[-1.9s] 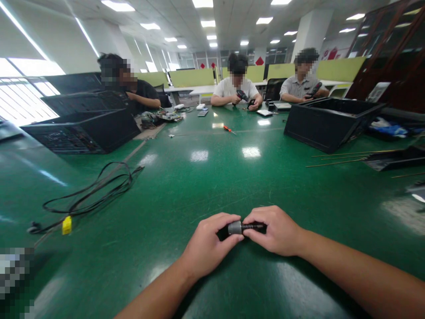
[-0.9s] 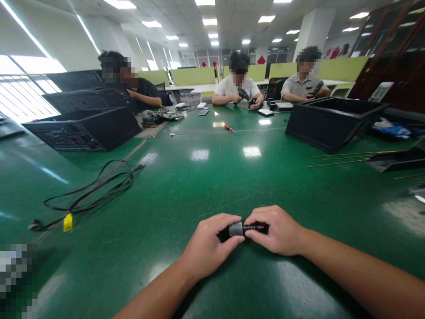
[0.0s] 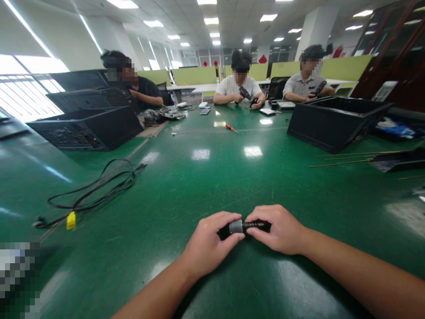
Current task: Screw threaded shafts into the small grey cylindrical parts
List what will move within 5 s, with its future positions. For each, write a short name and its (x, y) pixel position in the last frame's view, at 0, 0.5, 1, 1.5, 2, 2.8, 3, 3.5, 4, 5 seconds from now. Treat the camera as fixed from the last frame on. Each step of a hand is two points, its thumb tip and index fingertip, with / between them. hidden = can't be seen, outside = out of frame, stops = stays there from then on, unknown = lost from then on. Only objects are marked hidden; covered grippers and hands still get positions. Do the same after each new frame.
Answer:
small grey cylindrical part: (234, 227) (234, 226) (234, 226) (233, 226) (232, 225) (231, 224) (231, 225) (229, 223) (228, 223) (226, 221)
dark threaded shaft: (254, 225) (254, 225) (254, 224) (254, 223) (252, 221) (251, 222) (251, 221) (250, 220) stops
left hand: (241, 234)/(244, 221) (241, 234)/(243, 221) (241, 235)/(243, 221) (240, 234)/(242, 220) (238, 232)/(240, 218) (238, 232)/(240, 219) (238, 231)/(240, 218) (236, 231)/(238, 217) (235, 230)/(237, 216) (232, 228)/(235, 214)

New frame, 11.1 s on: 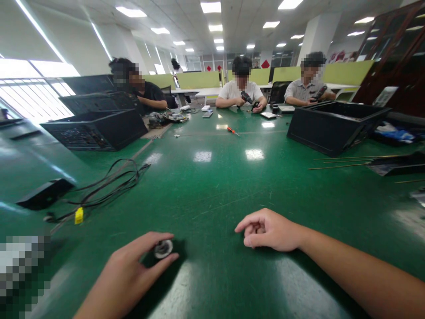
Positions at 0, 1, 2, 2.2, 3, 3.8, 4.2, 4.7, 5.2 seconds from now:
small grey cylindrical part: (163, 249) (227, 232) (230, 234) (230, 233) (229, 233) (228, 231) stops
left hand: (187, 254)/(186, 239) (234, 242)/(237, 226) (238, 243)/(240, 227) (237, 243)/(239, 227) (236, 243)/(239, 227) (236, 240)/(238, 225) stops
right hand: (243, 247)/(235, 236) (243, 244)/(237, 231) (244, 240)/(238, 236) (243, 240)/(239, 235) (244, 238)/(240, 235) (245, 235)/(239, 232) stops

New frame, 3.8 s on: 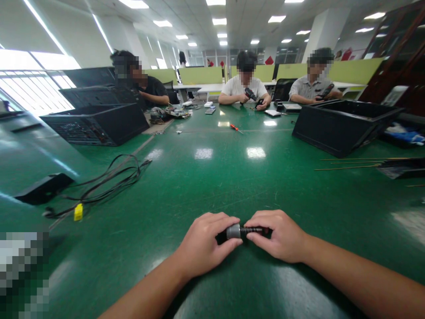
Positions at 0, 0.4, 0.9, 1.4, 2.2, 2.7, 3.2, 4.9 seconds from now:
small grey cylindrical part: (232, 232) (232, 231) (232, 230) (231, 230) (230, 229) (229, 228) (227, 226) (224, 224)
dark threaded shaft: (252, 230) (252, 229) (251, 229) (250, 228) (249, 226) (249, 224) (248, 223) (247, 220)
left hand: (241, 242)/(243, 226) (239, 241)/(243, 225) (239, 241)/(242, 225) (238, 241)/(241, 224) (237, 238)/(239, 223) (236, 237)/(239, 222) (234, 236)/(237, 220) (231, 232)/(233, 219)
right hand: (250, 237)/(244, 233) (251, 238)/(245, 234) (251, 236)/(245, 232) (251, 235)/(246, 231) (253, 233)/(247, 230) (254, 231)/(248, 228) (254, 227)/(249, 226) (256, 225)/(251, 224)

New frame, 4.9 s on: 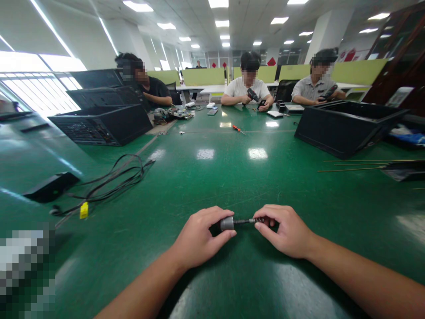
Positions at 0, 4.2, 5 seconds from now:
small grey cylindrical part: (226, 224) (175, 247) (237, 231)
dark threaded shaft: (250, 221) hidden (254, 229)
left hand: (233, 232)/(236, 219) (198, 252)/(203, 239) (240, 236)/(249, 227)
right hand: (258, 225)/(253, 225) (248, 245)/(239, 226) (248, 244)/(244, 232)

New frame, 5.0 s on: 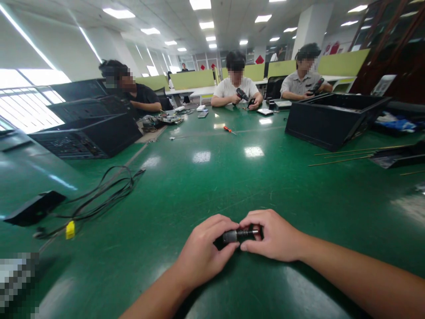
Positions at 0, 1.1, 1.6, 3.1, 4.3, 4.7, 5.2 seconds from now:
right hand: (243, 249)/(239, 236) (244, 241)/(241, 242) (244, 241)/(241, 241) (245, 238)/(242, 238) (246, 237)/(242, 236) stops

